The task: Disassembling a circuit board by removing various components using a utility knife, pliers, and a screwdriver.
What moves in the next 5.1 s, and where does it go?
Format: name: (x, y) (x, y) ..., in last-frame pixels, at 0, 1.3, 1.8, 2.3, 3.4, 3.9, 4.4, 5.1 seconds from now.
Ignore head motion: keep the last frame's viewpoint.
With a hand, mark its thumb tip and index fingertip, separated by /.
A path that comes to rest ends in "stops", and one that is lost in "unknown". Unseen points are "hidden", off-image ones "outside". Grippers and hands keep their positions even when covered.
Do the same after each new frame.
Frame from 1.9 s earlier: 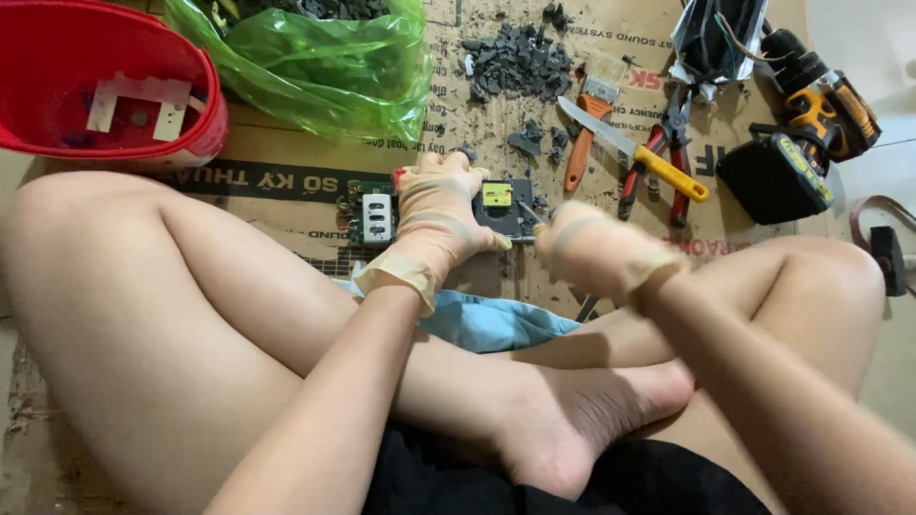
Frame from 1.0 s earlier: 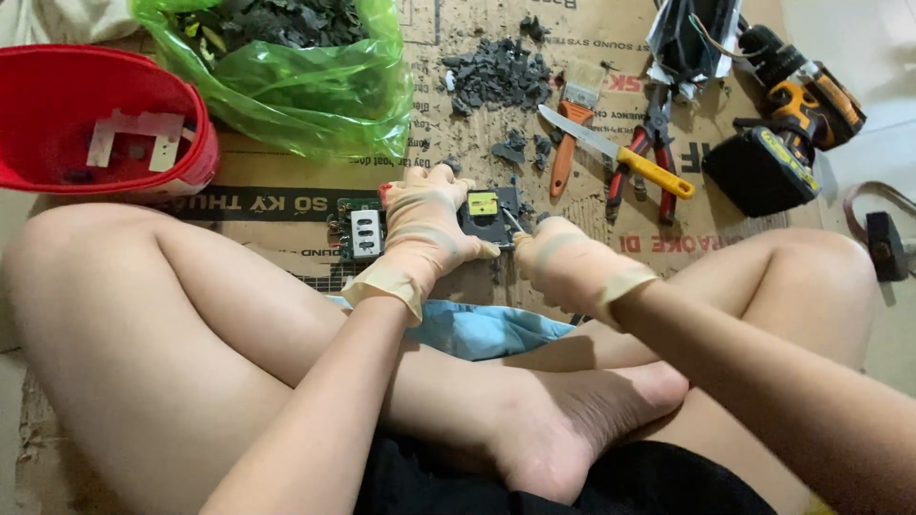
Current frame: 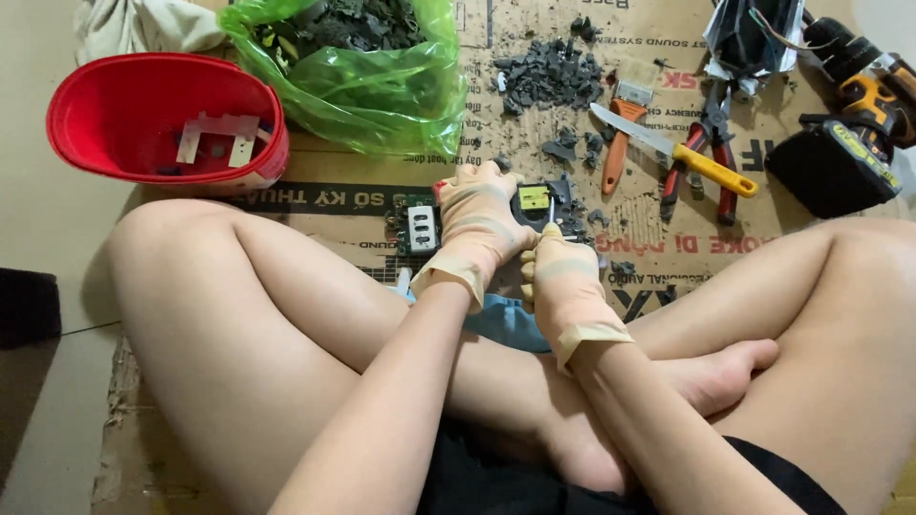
circuit board with black potting: (484, 220) (487, 220) (473, 223) (473, 226) (480, 232) (473, 233) stops
screwdriver with amber handle: (551, 237) (573, 244) (559, 250) (546, 247) (613, 245) (604, 246) (597, 247) (593, 237)
left hand: (533, 240)/(519, 183) (545, 216)/(532, 191) (540, 180)/(532, 180) (536, 171)/(531, 175) (552, 258)/(531, 186) (542, 256)/(534, 193) (541, 255)/(532, 194) (542, 260)/(530, 201)
right hand: (557, 229)/(528, 255) (578, 224)/(570, 239) (566, 224)/(542, 242) (546, 233)/(527, 257) (614, 246)/(614, 259) (605, 243)/(620, 265) (597, 244)/(609, 262) (584, 243)/(612, 251)

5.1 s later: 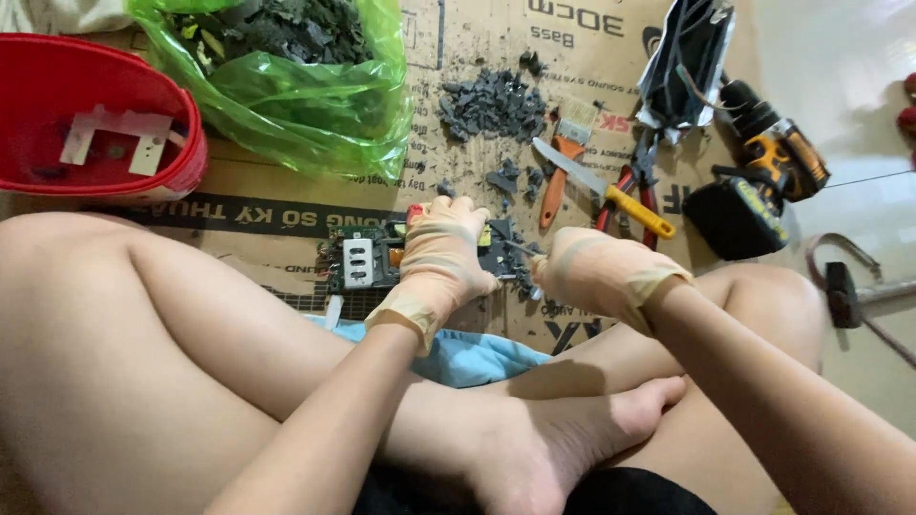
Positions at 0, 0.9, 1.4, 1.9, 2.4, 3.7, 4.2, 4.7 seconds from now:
screwdriver with amber handle: (544, 257) (518, 248) (537, 225) (556, 202) (510, 211) (549, 260) (541, 254) (540, 259)
left hand: (494, 280)/(481, 217) (499, 266)/(480, 212) (489, 263)/(478, 213) (494, 282)/(484, 223) (500, 281)/(483, 216) (471, 282)/(471, 217) (468, 288)/(472, 223) (465, 293)/(467, 224)
right hand: (535, 264)/(562, 270) (502, 245)/(505, 281) (517, 256)/(533, 269) (526, 207)/(556, 224) (501, 220)/(529, 232) (560, 271)/(556, 260) (552, 264)/(549, 251) (547, 269)/(548, 260)

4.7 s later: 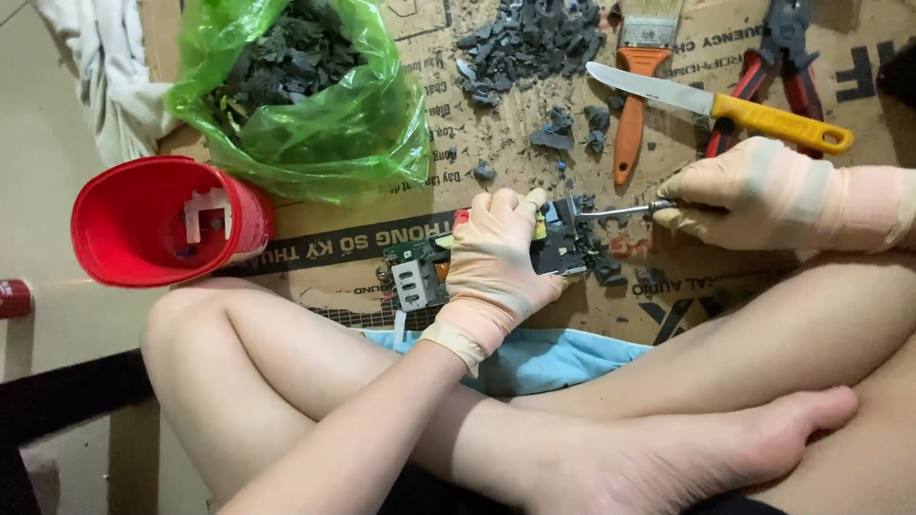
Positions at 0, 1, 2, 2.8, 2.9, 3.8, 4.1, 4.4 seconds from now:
circuit board with black potting: (484, 257) (487, 259) (471, 264) (465, 268) (465, 272) (476, 262) (476, 262) (488, 250)
left hand: (553, 272)/(535, 193) (555, 267)/(537, 191) (546, 270)/(525, 204) (543, 264)/(525, 207) (543, 262)/(527, 206) (566, 182)/(556, 176) (582, 224)/(508, 99) (586, 257)/(561, 162)
right hand: (674, 219)/(674, 206) (692, 220)/(690, 207) (650, 219)/(664, 229) (657, 210)/(656, 220) (641, 214)/(651, 245) (666, 215)/(670, 202) (669, 235)/(669, 201) (671, 236)/(670, 195)

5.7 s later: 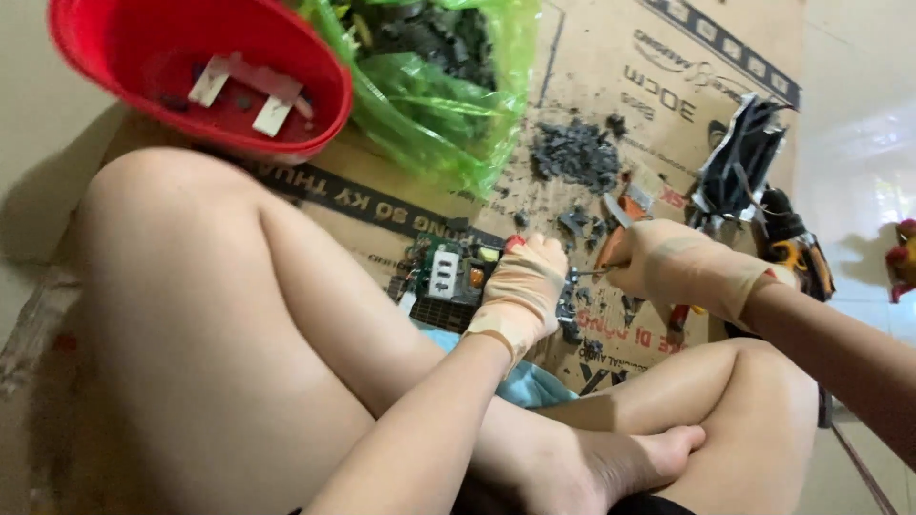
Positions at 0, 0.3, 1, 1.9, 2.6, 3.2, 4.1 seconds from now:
circuit board with black potting: (492, 282) (496, 284) (521, 286) (555, 300) (562, 312) (562, 310) (540, 291)
screwdriver with amber handle: (615, 267) (626, 273) (646, 290) (662, 350) stops
yellow-handled knife: (617, 212) (617, 212) (617, 212) (648, 253) (580, 256) stops
red and black pliers: (678, 310) (678, 310) (678, 310) (678, 310) (725, 279) (731, 303) (722, 395)
left hand: (535, 305)/(547, 266) (534, 307)/(543, 271) (550, 304)/(566, 260) (568, 300)/(596, 231) (572, 301)/(611, 237) (564, 302)/(603, 240) (570, 302)/(609, 223)
right hand: (616, 281)/(611, 281) (632, 291)/(622, 269) (647, 303)/(631, 289) (658, 271)/(670, 283) (681, 273)/(686, 291) (713, 261)/(702, 251) (663, 379)/(679, 363)

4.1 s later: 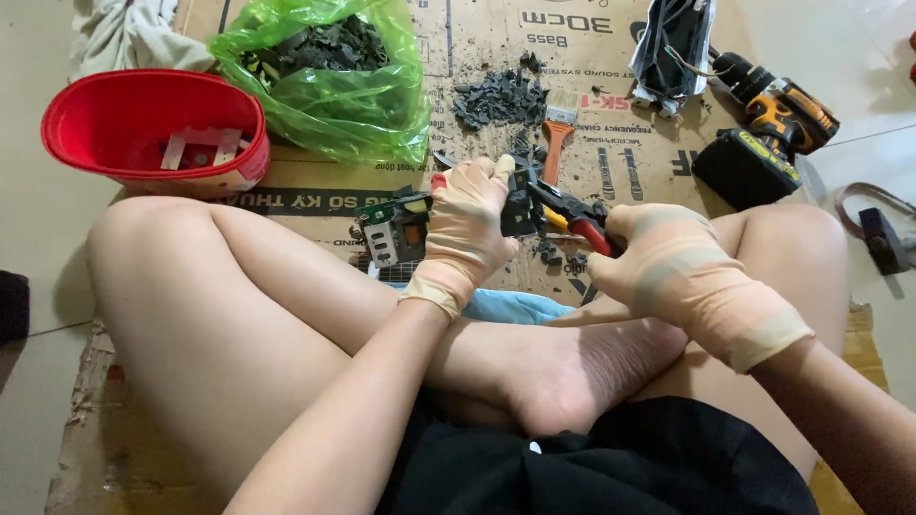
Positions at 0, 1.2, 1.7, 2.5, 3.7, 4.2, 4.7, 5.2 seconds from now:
circuit board with black potting: (447, 219) (460, 216) (420, 204) stops
red and black pliers: (584, 225) (579, 199) (603, 257) (585, 240) (579, 235) (569, 221) (572, 238) (601, 223)
left hand: (511, 240)/(508, 155) (526, 204)/(520, 199) (456, 256)/(486, 206) (470, 269)/(482, 202) (464, 267)/(482, 214) (465, 267)/(482, 212) (464, 271)/(488, 201) (469, 269)/(486, 203)
right hand: (588, 263)/(609, 250) (574, 206)/(588, 228) (599, 247)/(609, 259) (565, 223)/(600, 245) (563, 219)/(586, 237) (549, 215)/(565, 229) (584, 261)/(577, 264) (601, 255)/(609, 218)

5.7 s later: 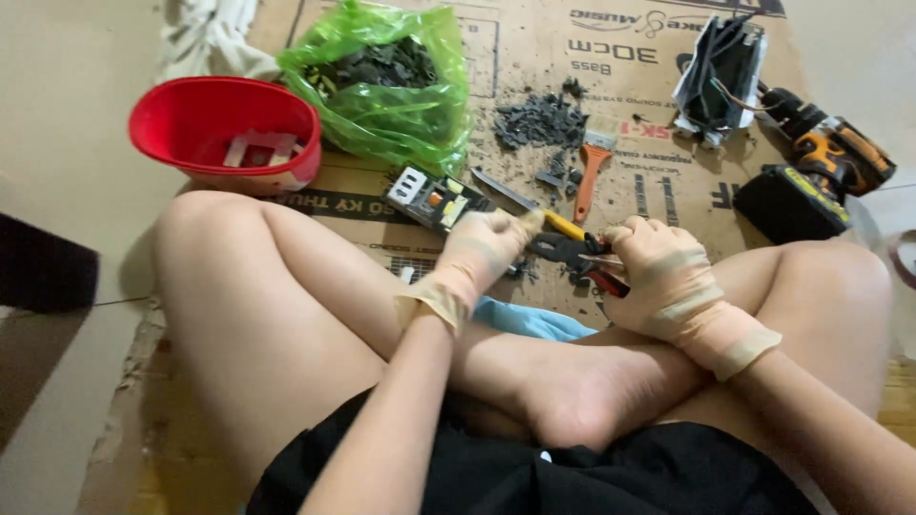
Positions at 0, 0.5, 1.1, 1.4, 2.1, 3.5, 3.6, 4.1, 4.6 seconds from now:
red and black pliers: (594, 260) (588, 251) stops
left hand: (531, 229)/(533, 230) (531, 227)/(515, 224) (525, 224)/(503, 228) (520, 219)/(505, 226) (510, 209)/(499, 221) (458, 193)/(473, 214) (463, 197)/(475, 222) (430, 179)/(457, 203) (403, 160)/(397, 167)

